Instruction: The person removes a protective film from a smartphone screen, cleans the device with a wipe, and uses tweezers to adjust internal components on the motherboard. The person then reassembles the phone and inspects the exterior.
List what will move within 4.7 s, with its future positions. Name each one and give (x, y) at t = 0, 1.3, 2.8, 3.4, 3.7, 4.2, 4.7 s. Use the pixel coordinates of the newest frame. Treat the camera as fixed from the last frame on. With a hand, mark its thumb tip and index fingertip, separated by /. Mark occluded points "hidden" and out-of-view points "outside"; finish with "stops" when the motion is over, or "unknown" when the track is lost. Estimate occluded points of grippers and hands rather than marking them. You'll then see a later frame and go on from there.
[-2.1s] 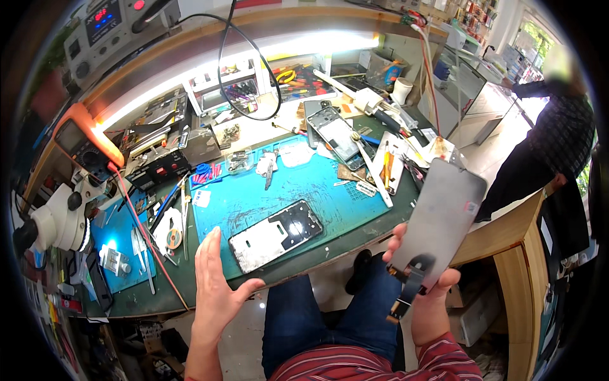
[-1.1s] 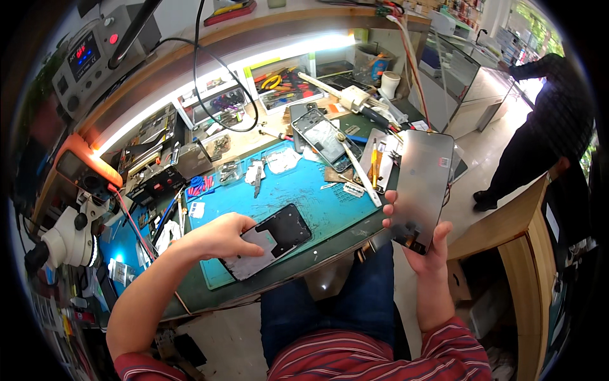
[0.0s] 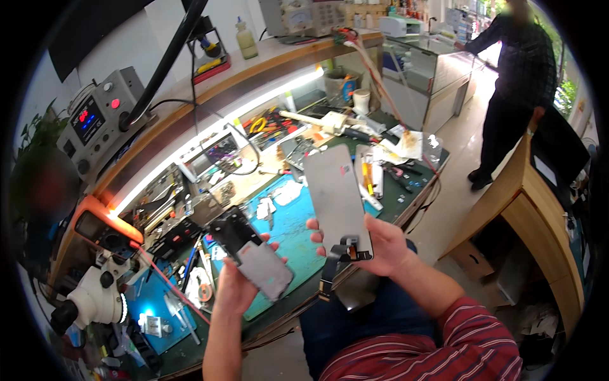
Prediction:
smartphone screen panel with flex cable: (338, 202) (279, 229) (275, 230) (270, 242) (267, 246) (262, 251) (263, 254)
left hand: (221, 259)/(258, 233) (243, 273)/(241, 231) (255, 277)/(256, 233) (258, 273)/(260, 238) (259, 275)/(261, 242) (256, 277)/(260, 236) (259, 279)/(254, 235)
right hand: (364, 211)/(322, 202) (299, 289)/(286, 223) (292, 288)/(279, 225) (292, 293)/(276, 236) (292, 295)/(275, 240) (288, 295)/(269, 244) (288, 298)/(269, 248)

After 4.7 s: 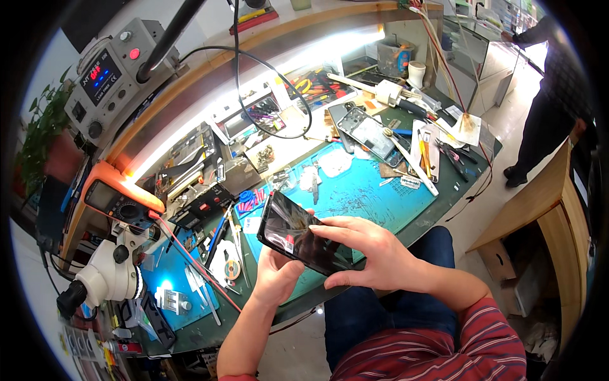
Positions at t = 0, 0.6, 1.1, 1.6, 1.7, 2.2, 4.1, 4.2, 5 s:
phone chassis with metal plate: (303, 238) (307, 237) (307, 238) (307, 238) (307, 239) (306, 244) (299, 249) (296, 250) (272, 242)
smartphone screen panel with flex cable: (306, 234) (310, 233) (310, 233) (310, 234) (309, 235) (310, 240) (302, 246) (299, 247) (273, 240)
left hand: (300, 265)/(295, 210) (305, 264)/(298, 209) (309, 265)/(300, 209) (309, 265)/(299, 209) (310, 266)/(299, 209) (311, 270)/(295, 210) (294, 278)/(290, 210) (289, 275)/(289, 209) (220, 239)/(261, 198)
right hand: (328, 286)/(315, 228) (329, 284)/(315, 228) (329, 284)/(316, 229) (329, 284)/(316, 229) (329, 284)/(317, 229) (328, 286)/(316, 233) (325, 295)/(313, 238) (323, 297)/(313, 238) (318, 253)/(303, 263)

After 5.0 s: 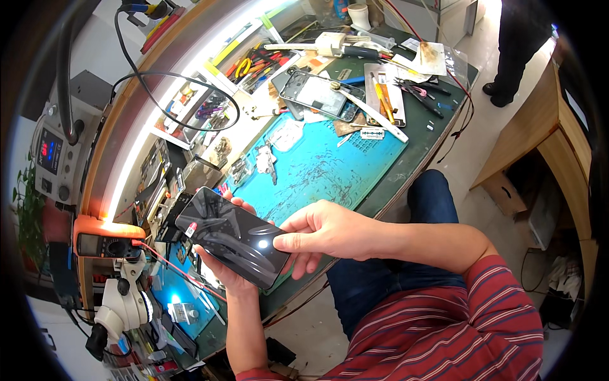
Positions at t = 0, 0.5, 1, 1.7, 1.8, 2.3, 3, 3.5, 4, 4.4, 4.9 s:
phone chassis with metal plate: (235, 239) (242, 241) (263, 207) (273, 219) (275, 230) (284, 240) (359, 275) (357, 277) (351, 273) (327, 282) (330, 275)
smartphone screen panel with flex cable: (235, 237) (242, 240) (263, 206) (273, 218) (275, 229) (284, 239) (359, 276) (357, 278) (351, 274) (327, 282) (330, 275)
left hand: (189, 250)/(220, 196) (203, 258)/(226, 198) (286, 233)/(282, 218) (302, 256)/(290, 235) (285, 256)/(276, 237) (285, 260)/(278, 243) (356, 284)/(349, 267) (346, 279)/(342, 267) (344, 278)/(338, 260) (323, 282)/(324, 264) (325, 277)/(330, 259)
right hand: (275, 242)/(271, 253) (282, 245)/(274, 249) (302, 228)/(297, 221) (316, 243)/(308, 232) (320, 249)/(310, 237) (337, 258)/(324, 243) (367, 257)/(358, 239) (365, 258)/(354, 239) (361, 254)/(352, 236) (432, 56)/(424, 47) (379, 50)/(382, 48)

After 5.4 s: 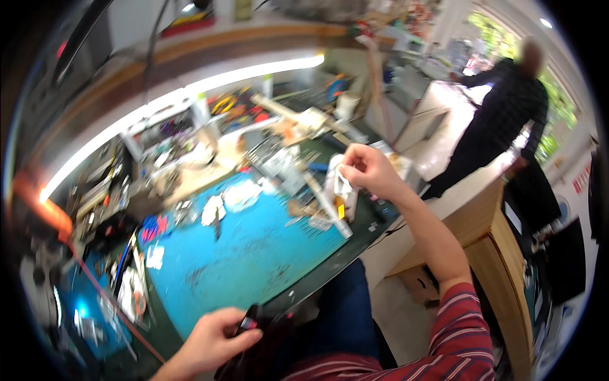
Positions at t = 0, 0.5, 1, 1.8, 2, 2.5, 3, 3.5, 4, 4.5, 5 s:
phone chassis with metal plate: (255, 341) (252, 343) (255, 341) (253, 348) (257, 338) (260, 339) (227, 311) (211, 302) (206, 303) (193, 311) (199, 312)
smartphone screen panel with flex cable: (255, 341) (252, 343) (255, 341) (253, 348) (257, 338) (260, 339) (227, 311) (211, 302) (206, 303) (192, 312) (198, 315)
small white cleaning wipe: (338, 176) (294, 227) (339, 144) (296, 265) (283, 299) (260, 299) (286, 262) (277, 250) (248, 323) (285, 237) (285, 237)
left hand: (258, 335)/(254, 326) (260, 330)/(261, 319) (261, 330)/(260, 322) (265, 335)/(260, 324) (259, 331)/(258, 320) (262, 333)/(262, 322) (204, 292)/(208, 283) (183, 285)/(189, 271) (177, 286)/(183, 274) (161, 298)/(164, 284) (164, 312)/(158, 293)
right hand: (338, 175)/(342, 174) (297, 228)/(294, 221) (342, 143)/(340, 138) (281, 311)/(256, 309) (297, 300)/(275, 298) (268, 298)/(254, 295) (293, 258)/(283, 254) (285, 250)/(277, 243) (271, 335)/(259, 331) (278, 298)/(265, 279) (231, 329)/(236, 319)

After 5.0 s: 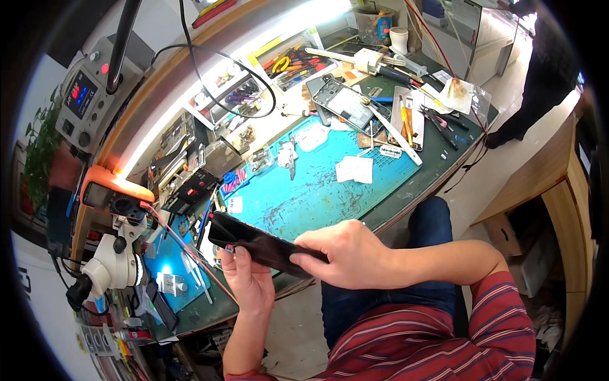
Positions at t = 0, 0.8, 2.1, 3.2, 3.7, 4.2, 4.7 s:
phone chassis with metal plate: (269, 246) (291, 219) (293, 223) (296, 222) stops
left hand: (238, 250)/(233, 233) (293, 244)/(280, 216) (314, 242)/(310, 218) (316, 211)/(311, 203) (313, 213)/(313, 203) (315, 216)/(314, 205) (314, 220)/(315, 206)
right hand: (297, 259)/(304, 250) (324, 225)/(312, 210) (353, 223)/(332, 212) (347, 210)/(324, 196) (348, 209)/(326, 196) (346, 217)/(329, 201) (347, 217)/(331, 200)

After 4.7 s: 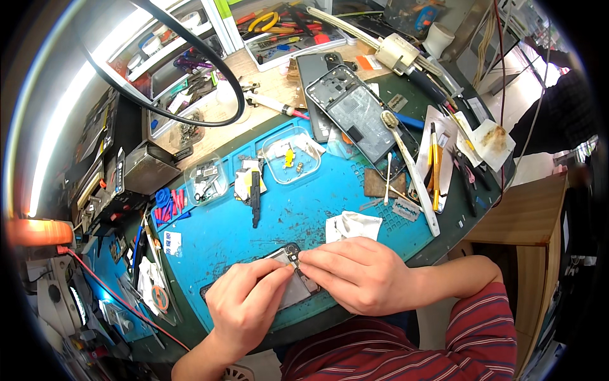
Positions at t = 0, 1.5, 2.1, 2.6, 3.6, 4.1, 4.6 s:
left hand: (283, 280)/(286, 269) (281, 284)/(291, 266) (281, 287)/(290, 267) (282, 285)/(290, 266) (284, 291)/(291, 268) stops
right hand: (328, 286)/(310, 263) (329, 289)/(311, 265) (329, 289)/(311, 265) (332, 287)/(311, 264) (339, 276)/(309, 261) stops

